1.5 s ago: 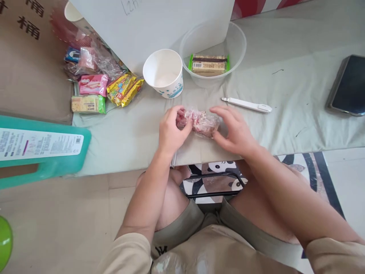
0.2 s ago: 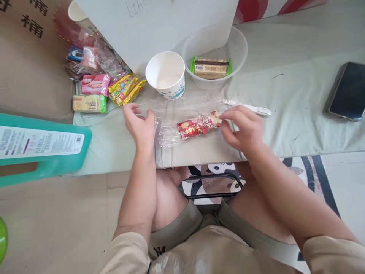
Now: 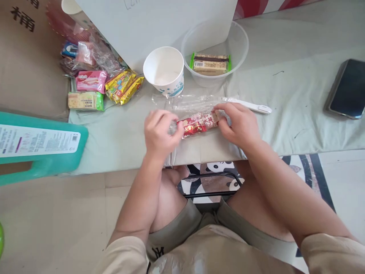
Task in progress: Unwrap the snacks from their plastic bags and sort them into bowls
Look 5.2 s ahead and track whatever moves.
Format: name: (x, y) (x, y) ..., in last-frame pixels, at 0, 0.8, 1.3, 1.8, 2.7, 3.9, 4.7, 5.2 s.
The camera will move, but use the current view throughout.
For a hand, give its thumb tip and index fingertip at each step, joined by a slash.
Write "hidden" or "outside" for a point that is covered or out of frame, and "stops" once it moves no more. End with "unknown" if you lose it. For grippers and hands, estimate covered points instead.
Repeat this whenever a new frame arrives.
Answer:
red and cream snack packets: (198, 124) (200, 127) (197, 132) (189, 135) (186, 132) (192, 122) (197, 117) (205, 118)
clear plastic wrap sheet: (194, 118) (205, 125) (201, 127) (195, 138) (190, 139) stops
left hand: (176, 122)/(172, 120) (163, 141)/(162, 144) (164, 145)/(162, 150) (168, 127)/(166, 120) (159, 116)/(166, 111) (177, 119)/(182, 113) (186, 127)/(182, 111) (186, 127)/(183, 113)
right hand: (220, 119)/(211, 111) (248, 98)/(248, 85) (212, 130)/(208, 126) (195, 147)/(186, 130) (189, 140)/(184, 129) (198, 129)/(194, 124) (196, 126)/(191, 108) (207, 124)/(202, 116)

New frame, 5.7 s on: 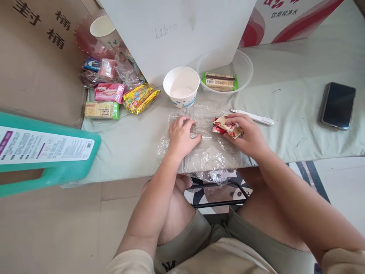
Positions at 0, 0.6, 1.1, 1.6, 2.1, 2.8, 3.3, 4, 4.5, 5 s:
red and cream snack packets: (227, 127) (222, 75) stops
clear plastic wrap sheet: (204, 146) (204, 146) (214, 143) (214, 135) (222, 129) (215, 131) (216, 131) (219, 129) (220, 129) (220, 135)
left hand: (198, 136)/(197, 126) (197, 136)/(196, 126) (196, 130)/(193, 119) (176, 141)/(180, 127) (177, 134)/(182, 137) (174, 120)/(174, 132) (177, 118)/(178, 128) (180, 115)/(180, 116) (183, 119)/(180, 117) (182, 109)/(177, 118)
right hand: (224, 133)/(224, 126) (242, 132)/(234, 124) (237, 157)/(237, 160) (250, 147)/(252, 151) (263, 131)/(252, 140) (250, 132)/(246, 130) (253, 132)/(249, 133) (259, 131)/(258, 127) (258, 135)/(258, 122) (258, 142)/(256, 131)

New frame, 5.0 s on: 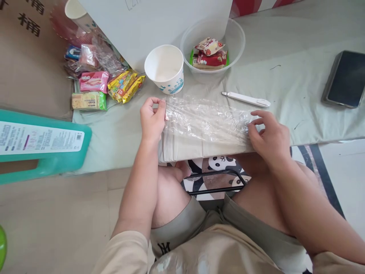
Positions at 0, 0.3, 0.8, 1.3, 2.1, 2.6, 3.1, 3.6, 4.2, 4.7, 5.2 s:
clear plastic wrap sheet: (206, 120) (211, 122) (213, 119) (215, 116) (212, 125) (214, 122) (225, 121) (216, 113) (210, 115) (203, 114) (206, 112)
left hand: (166, 95)/(162, 105) (175, 102)/(171, 107) (188, 107)/(182, 97) (178, 100)/(174, 96) (199, 129)/(202, 129) (210, 145)/(220, 135) (215, 130)/(219, 140) (203, 126)/(204, 131) (191, 117)/(186, 109) (188, 128)/(196, 123) (193, 124)/(196, 126)
right hand: (250, 127)/(249, 115) (256, 124)/(249, 119) (252, 125)/(248, 115) (252, 123)/(259, 106) (215, 148)/(210, 132) (258, 140)/(242, 128) (244, 145)/(238, 124) (228, 117)/(227, 116) (227, 117)/(231, 101) (209, 137)/(206, 125) (218, 133)/(219, 119)

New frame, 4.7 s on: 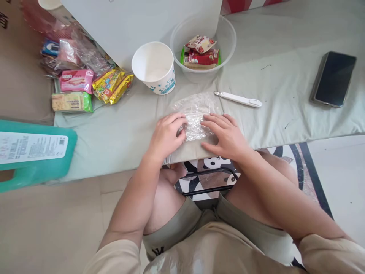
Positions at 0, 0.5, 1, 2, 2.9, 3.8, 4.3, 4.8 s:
clear plastic wrap sheet: (196, 116) (198, 115) (201, 123) (200, 127) (213, 105) (104, 71) stops
yellow snack bars: (112, 85) (112, 85) (112, 85) (112, 85) (112, 85) (106, 98) (102, 93) (134, 98)
clear plastic bag wrapping: (112, 84) (112, 84) (112, 84) (112, 84) (112, 84) (106, 97) (103, 93) (139, 101)
left hand: (181, 130)/(189, 124) (185, 126)/(188, 128) (181, 121)/(180, 111) (196, 123)/(194, 123) (167, 101)/(168, 97) (86, 108)/(91, 119) (67, 110)/(74, 122) (60, 89)/(106, 92)
right hand: (202, 139)/(199, 126) (211, 134)/(211, 120) (218, 122)/(219, 108) (198, 127)/(199, 128) (206, 112)/(214, 106) (113, 90)/(95, 90) (106, 93)/(100, 92) (124, 92)/(118, 95)

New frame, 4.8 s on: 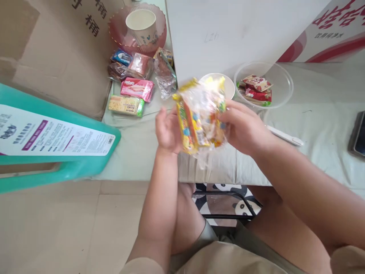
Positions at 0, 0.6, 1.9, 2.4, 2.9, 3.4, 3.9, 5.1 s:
yellow snack bars: (201, 116) (234, 139) (233, 135) (240, 139) (235, 141) (237, 141) (236, 141) (231, 132)
clear plastic bag wrapping: (202, 119) (236, 140) (237, 134) (242, 134) (237, 138) (240, 138) (238, 139) (235, 130)
white utility knife: (282, 135) (282, 135) (282, 135) (282, 135) (282, 135) (282, 135) (279, 130) (254, 147)
left hand: (165, 102)/(187, 108) (247, 129)/(233, 124) (247, 153)/(235, 139) (253, 162)/(239, 118) (239, 146)/(243, 122) (237, 143)/(243, 139) (239, 141)/(239, 128) (236, 139)/(239, 136)
right hand: (212, 113)/(203, 114) (258, 165)/(260, 139) (264, 151)/(261, 136) (257, 154)/(247, 146) (247, 151)/(246, 138) (254, 154)/(254, 142) (275, 138)/(276, 131) (254, 151)/(253, 157)

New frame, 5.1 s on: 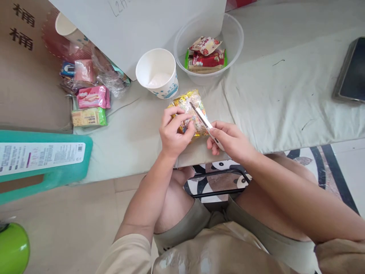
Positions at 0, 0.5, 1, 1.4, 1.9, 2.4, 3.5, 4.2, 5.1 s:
yellow snack bars: (189, 114) (175, 113) (186, 115) (197, 131) (197, 131) (197, 131) (195, 130) (190, 136) (190, 130)
clear plastic bag wrapping: (189, 112) (173, 111) (186, 114) (196, 122) (202, 124) (198, 127) (190, 124) (194, 129) (195, 126)
white utility knife: (208, 126) (202, 142) (235, 101) (247, 93) (250, 94) stops
left hand: (188, 121)/(191, 118) (165, 113)/(163, 111) (182, 119)/(178, 113) (188, 125)/(171, 103) (163, 123)/(158, 116) (160, 120)/(153, 114) (155, 143)/(165, 136) (172, 159)/(173, 160) (167, 132)/(177, 121)
right hand: (201, 131)/(207, 137) (199, 151)/(204, 158) (238, 108)/(235, 105) (241, 100)/(240, 91) (260, 94)/(268, 77) (211, 151)/(209, 154) (199, 118)/(192, 103) (194, 150)/(183, 126) (196, 139)/(192, 130)

